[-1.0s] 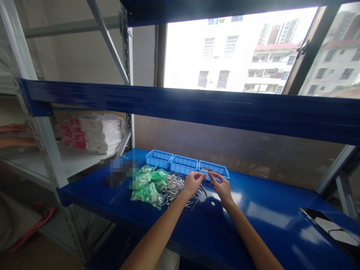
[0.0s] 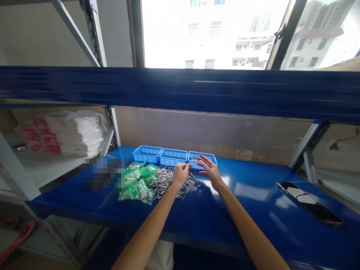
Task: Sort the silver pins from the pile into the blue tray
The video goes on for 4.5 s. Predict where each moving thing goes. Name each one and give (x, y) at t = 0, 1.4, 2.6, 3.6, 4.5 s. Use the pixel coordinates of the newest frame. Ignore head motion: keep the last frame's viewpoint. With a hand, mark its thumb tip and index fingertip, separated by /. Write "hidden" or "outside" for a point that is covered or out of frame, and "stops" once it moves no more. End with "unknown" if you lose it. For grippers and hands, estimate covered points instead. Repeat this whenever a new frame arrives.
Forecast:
silver pin: hidden (192, 175) (192, 172) (195, 167) (191, 165)
right hand: (200, 160)/(199, 156) (195, 176)/(195, 175) (195, 174)/(194, 172) (196, 164)/(195, 164) (191, 167)/(190, 166)

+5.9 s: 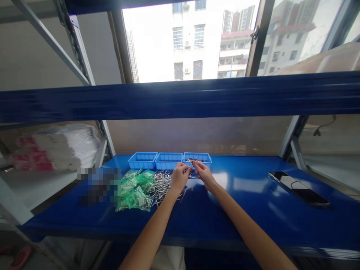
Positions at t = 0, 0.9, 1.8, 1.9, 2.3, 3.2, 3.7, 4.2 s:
left hand: (191, 167)/(191, 169) (192, 175)/(191, 176) (187, 176)/(187, 177) (187, 176)/(187, 177) (187, 175)/(188, 176) (187, 171)/(188, 172) stops
right hand: (192, 162)/(190, 163) (196, 163)/(195, 164) (190, 178)/(191, 173) (190, 177)/(190, 174) (189, 176)/(191, 177) (190, 172)/(190, 173) (190, 173)/(191, 174) (193, 169)/(192, 170)

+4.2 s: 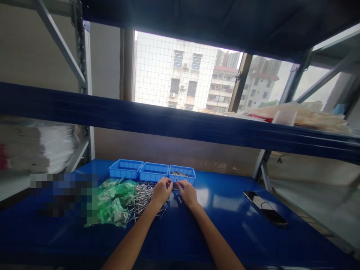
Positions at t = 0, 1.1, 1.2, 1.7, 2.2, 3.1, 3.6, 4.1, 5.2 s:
silver pin: (175, 183) (174, 178) (177, 178) (174, 179) (183, 175) hidden hidden hidden hidden
left hand: (171, 182)/(172, 183) (173, 178)/(172, 179) (176, 181)/(174, 182) (172, 177)/(170, 178) (168, 179)/(168, 174) (165, 180)/(165, 177) (167, 181)/(169, 179) (169, 182)/(172, 181) (169, 182)/(171, 182)
right hand: (178, 183)/(176, 184) (177, 177)/(177, 172) (178, 176)/(177, 174) (176, 179)/(175, 181) (185, 174)/(183, 172) (176, 184)/(177, 181) (174, 187)/(174, 184) (173, 187)/(172, 186) (168, 193)/(171, 186)

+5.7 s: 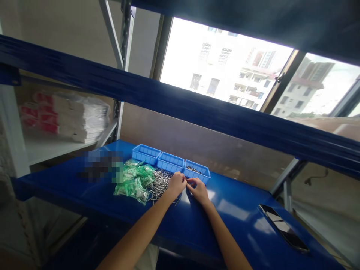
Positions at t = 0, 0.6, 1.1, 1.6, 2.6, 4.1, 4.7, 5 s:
silver pin: (186, 182) (186, 179) (190, 171) hidden hidden hidden hidden hidden
left hand: (184, 179)/(185, 181) (183, 176)/(184, 174) (190, 173)/(188, 178) (183, 166)/(182, 174) (183, 174)/(183, 173) (188, 178)/(187, 180) (190, 178)/(187, 182) (191, 177)/(190, 183)
right hand: (188, 184)/(186, 182) (189, 180)/(189, 180) (192, 171)/(189, 171) (186, 176)/(184, 178) (193, 178)/(193, 177) (191, 182)/(191, 181) (191, 179)/(190, 179) (191, 179)/(192, 182)

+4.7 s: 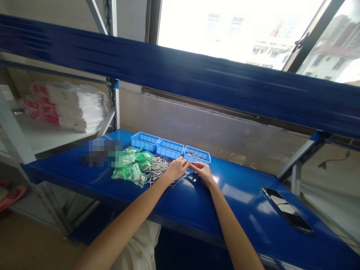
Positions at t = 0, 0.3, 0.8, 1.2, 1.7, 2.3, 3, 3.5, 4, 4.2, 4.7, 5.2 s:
left hand: (190, 163)/(187, 167) (190, 162)/(190, 168) (187, 159)/(187, 162) (186, 158)/(186, 161) (186, 161)/(186, 162) (183, 161)/(183, 158) (184, 164)/(184, 162) (183, 166)/(185, 163) (183, 163)/(184, 161) stops
right hand: (190, 164)/(190, 164) (191, 164)/(192, 167) (188, 164)/(187, 164) (190, 163)/(188, 164) (193, 160)/(190, 160) (197, 156)/(197, 152) (187, 165)/(187, 165) (186, 168)/(186, 165) (187, 164)/(186, 161) (187, 164)/(185, 160) (191, 163)/(188, 159) (191, 168)/(189, 163)

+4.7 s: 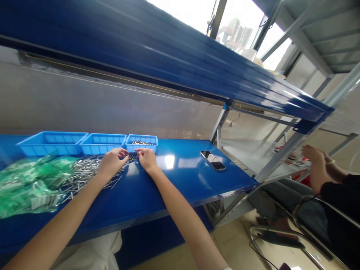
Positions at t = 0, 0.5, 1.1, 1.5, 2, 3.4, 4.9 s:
left hand: (128, 156)/(127, 155) (130, 155)/(129, 154) (133, 158)/(133, 155) (135, 158)/(131, 151) (131, 154)/(128, 155) (93, 204)/(94, 178) (99, 206)/(91, 180)
right hand: (138, 153)/(134, 151) (140, 158)/(136, 154) (137, 155)/(136, 152) (133, 152)/(134, 148) (132, 150)/(132, 147) (153, 164)/(152, 161) (160, 159)/(158, 156)

